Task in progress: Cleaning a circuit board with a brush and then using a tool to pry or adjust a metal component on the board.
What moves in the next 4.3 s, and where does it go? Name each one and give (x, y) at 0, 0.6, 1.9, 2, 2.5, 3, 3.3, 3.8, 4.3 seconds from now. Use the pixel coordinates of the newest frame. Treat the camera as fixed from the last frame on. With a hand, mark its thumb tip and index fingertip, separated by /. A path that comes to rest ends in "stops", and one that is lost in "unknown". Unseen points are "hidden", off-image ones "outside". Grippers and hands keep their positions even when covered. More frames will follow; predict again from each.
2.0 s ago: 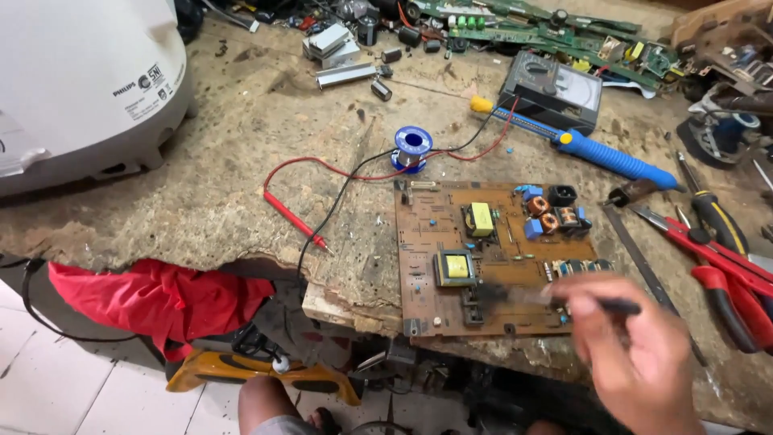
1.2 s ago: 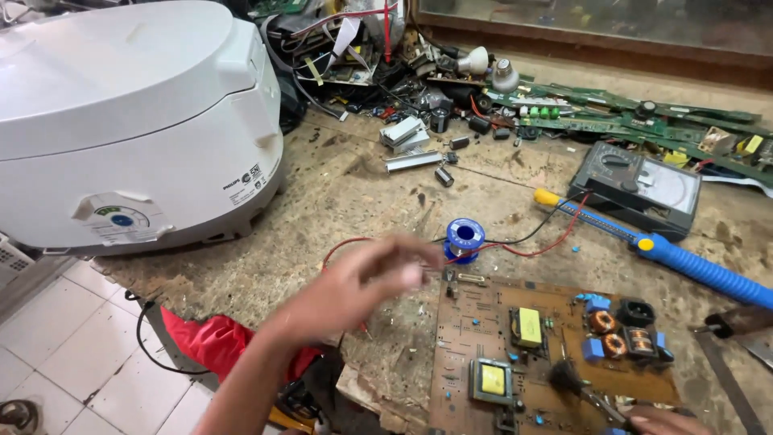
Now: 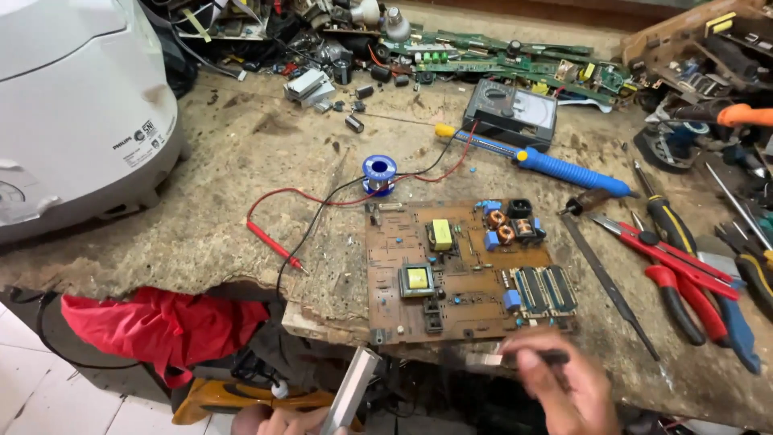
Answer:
small black-handled brush: (505, 359) hidden (575, 188) (577, 184) (590, 177) (545, 223) (534, 223) (540, 219) (544, 215)
long aluminium heatsink: (351, 390) (362, 403) (490, 300) (496, 272) (513, 257) (501, 239) stops
brown power supply circuit board: (465, 269) (463, 269) (367, 202) stops
left hand: (337, 407)/(331, 409) (345, 431)/(343, 419) (480, 334)/(461, 319) (501, 307)/(476, 291) (511, 284)/(521, 217) (493, 263)/(494, 207) (491, 265)/(492, 206) (494, 266)/(497, 203) (496, 265)/(502, 203)
right hand: (525, 358)/(502, 353) (543, 323)/(547, 275) (600, 158)/(579, 167) (603, 160)/(581, 169) (610, 163)/(601, 159) (554, 189)/(546, 194) (542, 200)/(536, 201) (551, 193)/(545, 206) (554, 195)/(545, 204)

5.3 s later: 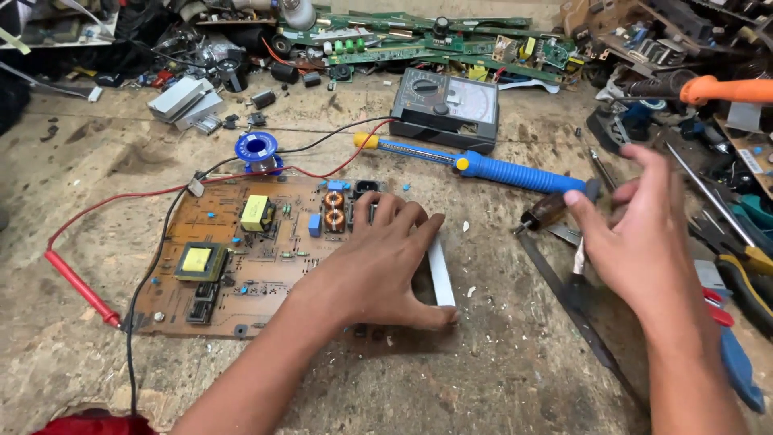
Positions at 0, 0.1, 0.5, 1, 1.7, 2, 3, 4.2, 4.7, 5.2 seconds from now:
small black-handled brush: (581, 248) (556, 226) stops
long aluminium heatsink: (440, 272) (446, 268) (439, 256) (451, 265) (442, 263) (444, 270) stops
flat metal file: (572, 308) (572, 308) (572, 308) (565, 317) (503, 267) (491, 279) (491, 278) (482, 296) (474, 294) (469, 289)
left hand: (459, 322)/(439, 219) (467, 315)/(445, 205) (458, 295)/(434, 211) (460, 314)/(456, 210) (451, 324)/(439, 208) (449, 328)/(445, 217) (456, 327)/(444, 221) (455, 333)/(448, 225) (450, 334)/(445, 227) (450, 334)/(444, 236)
right hand: (575, 198)/(627, 153) (596, 193)/(623, 184) (536, 286)/(568, 280) (540, 291)/(555, 297) (492, 268)/(484, 258) (489, 279)/(483, 282) (491, 280)/(496, 287) (477, 297)/(481, 303) (471, 296)/(482, 304) (468, 289)/(477, 298)

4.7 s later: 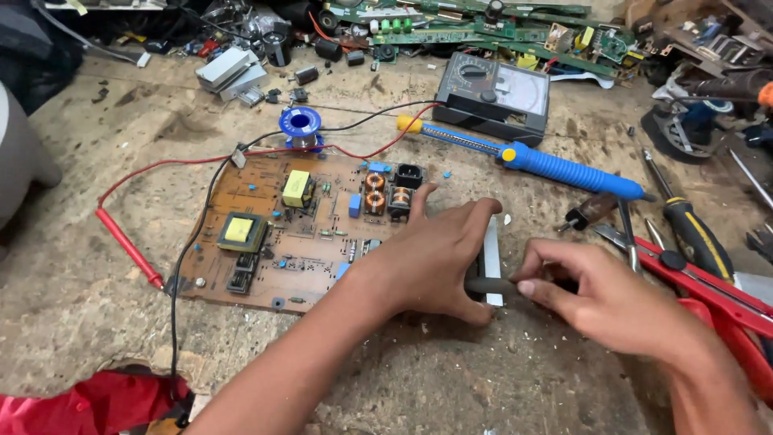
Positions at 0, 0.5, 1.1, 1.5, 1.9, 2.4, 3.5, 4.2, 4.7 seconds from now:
flat metal file: (528, 286) (522, 281) (530, 272) (542, 240) (527, 264) (560, 237) (561, 240) (542, 256) (532, 271)
right hand: (513, 289)/(524, 298) (510, 282)/(520, 292) (517, 270)/(518, 277) (531, 244)/(522, 249) (519, 263)/(510, 272) (536, 238)/(525, 235) (527, 242)/(516, 239) (526, 259)/(518, 264) (506, 280)/(502, 285)

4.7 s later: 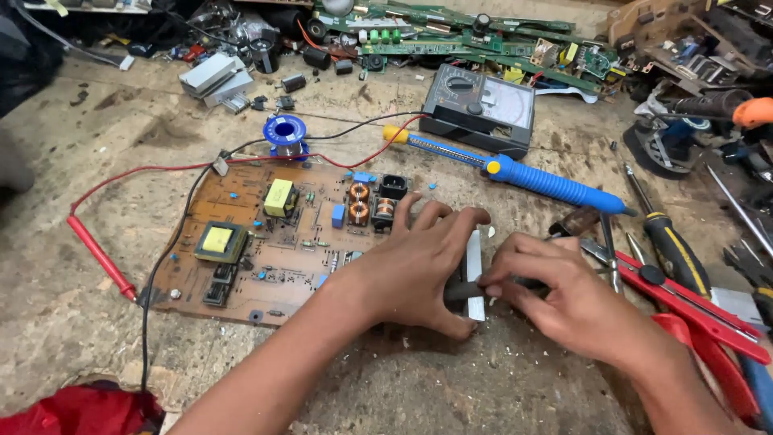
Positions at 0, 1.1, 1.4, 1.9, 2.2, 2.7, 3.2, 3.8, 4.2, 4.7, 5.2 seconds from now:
small black-handled brush: (610, 250) (610, 250) (610, 250) (610, 250) (610, 250) (610, 250) (610, 250) (610, 250) (610, 250) (610, 250) (661, 230)
long aluminium heatsink: (475, 275) (475, 276) (474, 275) (473, 276) (473, 277) (477, 278) (479, 277) (480, 276) (456, 214) (415, 161) (412, 158)
flat metal file: (513, 285) (518, 290) (515, 303) (529, 288) (520, 278) (549, 249) (555, 241) (558, 242) (609, 223) (623, 231) (533, 243)
left hand: (473, 337)/(478, 231) (471, 341)/(480, 235) (471, 341)/(480, 237) (474, 340)/(481, 232) (473, 338)/(479, 236) (477, 342)/(479, 237) (482, 341)/(481, 238) (478, 338)/(481, 235) (462, 269)/(464, 172) (433, 206)/(414, 122) (429, 202)/(411, 121)
right hand: (488, 294)/(484, 299) (499, 292)/(495, 297) (498, 306)/(500, 314) (516, 290)/(516, 299) (506, 284)/(500, 283) (520, 246)/(511, 244) (517, 244)/(506, 239) (527, 242)/(517, 239) (629, 209)/(623, 193) (615, 256)/(650, 287) (640, 227)/(644, 226)

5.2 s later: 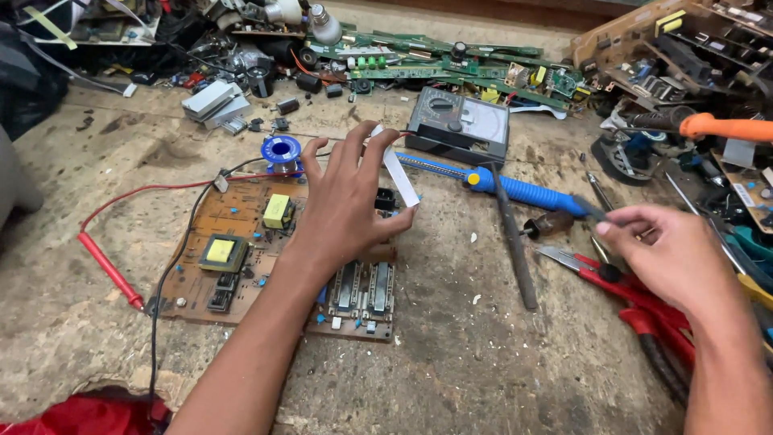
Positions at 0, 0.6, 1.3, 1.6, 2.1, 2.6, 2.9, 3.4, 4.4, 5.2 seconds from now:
small black-handled brush: (600, 224) (545, 243) (479, 336) (464, 320) (543, 350) (574, 370) (553, 366) (593, 320) (432, 373) (518, 404)
long aluminium heatsink: (397, 170) (397, 169) (405, 174) (408, 175) (409, 180) (412, 183) (414, 185) stops
left hand: (414, 209)/(396, 138) (418, 208)/(393, 133) (425, 216)/(403, 135) (426, 219)/(405, 137) (428, 222)/(406, 140) (428, 226)/(409, 140) (431, 227)/(412, 144) stops
right hand: (599, 227)/(603, 227) (553, 230)/(534, 234) (493, 308)/(482, 324) (488, 297)/(468, 311) (558, 317)/(548, 345) (582, 341)/(578, 374) (562, 340)/(556, 370) (596, 293)/(589, 321) (445, 357)/(436, 374) (519, 379)/(522, 407)

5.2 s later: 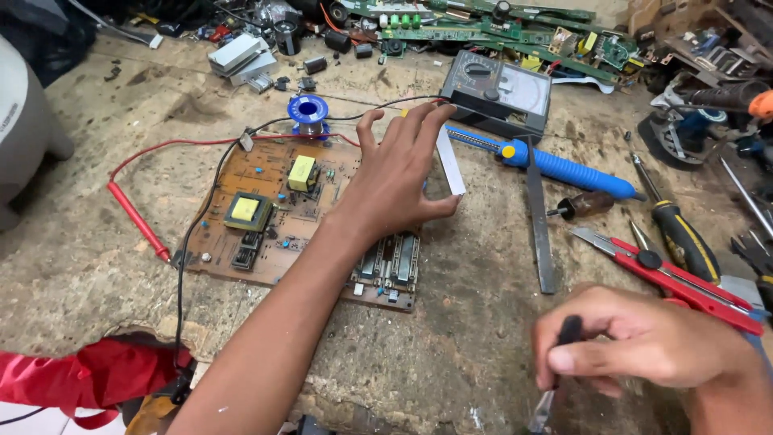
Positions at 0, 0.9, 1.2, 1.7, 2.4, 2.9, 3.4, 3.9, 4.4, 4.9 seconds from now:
small black-handled brush: (552, 387) (429, 366) (497, 267) (505, 344) (644, 174) (623, 215) stops
long aluminium heatsink: (448, 158) (449, 160) (451, 161) (456, 168) (492, 241) (496, 239) (497, 238) (505, 247) stops
flat metal file: (539, 220) (539, 220) (539, 220) (539, 220) (539, 220) (549, 213) (622, 179) (535, 257) (553, 265) (540, 277)
left hand: (461, 206)/(453, 111) (462, 212)/(456, 114) (462, 212)/(457, 112) (464, 218)/(462, 118) (493, 294)/(508, 179) (494, 293)/(507, 181) (496, 291)/(509, 163) (501, 305)/(516, 167) (502, 303)/(522, 176) (502, 302)/(521, 177)
right hand: (551, 361)/(549, 389) (453, 361)/(436, 369) (535, 265)/(508, 270) (532, 325)/(511, 343) (654, 176)/(641, 168) (532, 238)/(560, 231) (640, 196)/(625, 204) (525, 249)/(535, 266) (550, 262)/(564, 276) (534, 274)/(559, 287)

